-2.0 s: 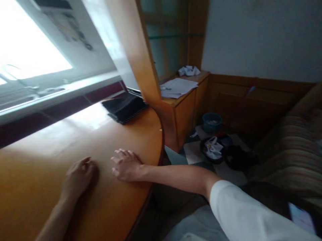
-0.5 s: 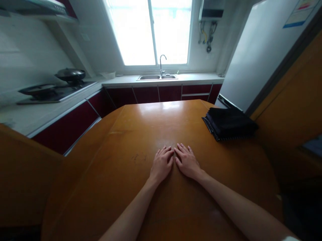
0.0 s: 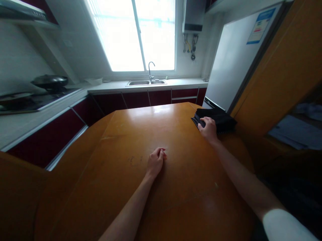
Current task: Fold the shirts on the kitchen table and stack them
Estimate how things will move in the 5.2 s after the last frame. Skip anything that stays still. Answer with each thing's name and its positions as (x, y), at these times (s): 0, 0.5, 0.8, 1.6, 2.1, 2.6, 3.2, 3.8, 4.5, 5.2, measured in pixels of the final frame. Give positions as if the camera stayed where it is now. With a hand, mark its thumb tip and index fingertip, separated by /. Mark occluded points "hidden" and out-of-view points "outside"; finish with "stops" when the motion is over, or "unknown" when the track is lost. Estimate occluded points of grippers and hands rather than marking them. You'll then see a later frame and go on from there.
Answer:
black shirt: (216, 116) (211, 118) (201, 120) (166, 148) (167, 150) (162, 149) (161, 153) (161, 159) (148, 177) (154, 180)
left hand: (162, 150)/(165, 151) (161, 150)/(165, 151) (160, 149)/(164, 150) (164, 153)/(162, 146) (161, 154)/(160, 149) (151, 150)/(143, 141) (144, 148)/(136, 142) (132, 160)/(132, 151) (142, 184)/(143, 170) (135, 146)/(132, 147)
right hand: (199, 124)/(199, 120) (210, 122)/(211, 122) (196, 118)/(196, 120) (181, 144)/(180, 141) (176, 149)/(177, 152) (176, 147)/(174, 146) (167, 173)/(161, 177) (186, 139)/(184, 138) (166, 171)/(164, 168) (182, 144)/(177, 145)

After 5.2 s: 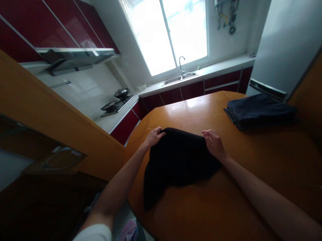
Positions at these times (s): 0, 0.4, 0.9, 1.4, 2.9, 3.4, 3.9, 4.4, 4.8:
black shirt: (179, 159) (174, 152) (173, 158) (173, 160) (148, 132) (145, 131) (140, 138) stops
navy blue shirt: (259, 108) (259, 108) (259, 108) (259, 108) (259, 108) (259, 108) (259, 108) (255, 106) (250, 111)
left hand: (166, 133)/(164, 134) (167, 141)/(168, 134) (158, 134)/(160, 133) (166, 147)/(166, 143) (138, 144)/(140, 140) (149, 147)/(147, 143) (180, 143)/(182, 139) (187, 142)/(189, 143) (187, 142)/(189, 143)
right hand: (205, 134)/(201, 134) (203, 137)/(200, 137) (206, 136)/(203, 137) (206, 138)/(203, 138) (202, 140)/(200, 141) (203, 140)/(200, 142) (207, 135)/(205, 133) (238, 117)/(239, 115) (226, 120)/(224, 122)

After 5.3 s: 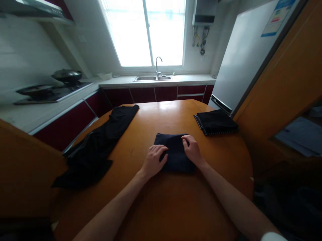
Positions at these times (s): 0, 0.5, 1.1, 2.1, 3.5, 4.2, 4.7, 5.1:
navy blue shirt: (174, 153) (173, 150) (155, 149) (170, 163) (174, 167) (115, 54) (106, 134) (101, 138)
left hand: (168, 156)/(169, 150) (162, 147)/(167, 147) (135, 142)/(134, 134) (153, 150)/(157, 146) (145, 157)/(145, 154) (63, 20)/(92, 42) (69, 164)/(79, 159) (117, 152)/(121, 148)
right hand: (182, 139)/(179, 139) (191, 134)/(185, 134) (175, 152)/(174, 146) (190, 136)/(192, 137) (174, 148)/(172, 151) (177, 148)/(177, 153) (175, 152)/(175, 157) (176, 149)/(175, 153)

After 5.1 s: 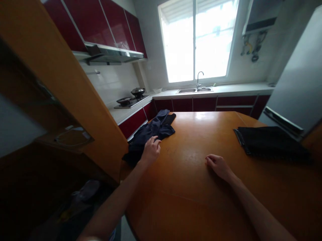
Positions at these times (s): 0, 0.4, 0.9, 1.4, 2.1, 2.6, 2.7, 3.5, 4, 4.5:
black shirt: (272, 143) (272, 143) (265, 136) (206, 150) (199, 148) (195, 154) (196, 154) (199, 190) stops
left hand: (158, 145)/(162, 143) (192, 156)/(195, 158) (190, 153)/(192, 155) (193, 154)/(193, 151) (179, 143)/(179, 142) (181, 151)/(182, 147) (186, 175)/(192, 163) (180, 147)/(181, 141) (196, 166)/(199, 162) (194, 160)/(193, 152)
right hand: (207, 158)/(205, 161) (256, 148)/(263, 142) (252, 142)/(251, 142) (212, 147)/(214, 153) (199, 166)/(195, 156) (216, 160)/(212, 153) (219, 157)/(216, 155) (228, 146)/(229, 143) (212, 159)/(213, 160) (214, 158)/(209, 156)

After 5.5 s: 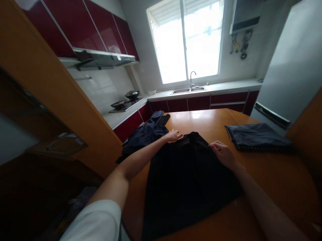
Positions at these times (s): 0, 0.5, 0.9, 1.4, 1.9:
black shirt: (189, 182) (190, 182) (173, 142) (155, 103) (146, 136)

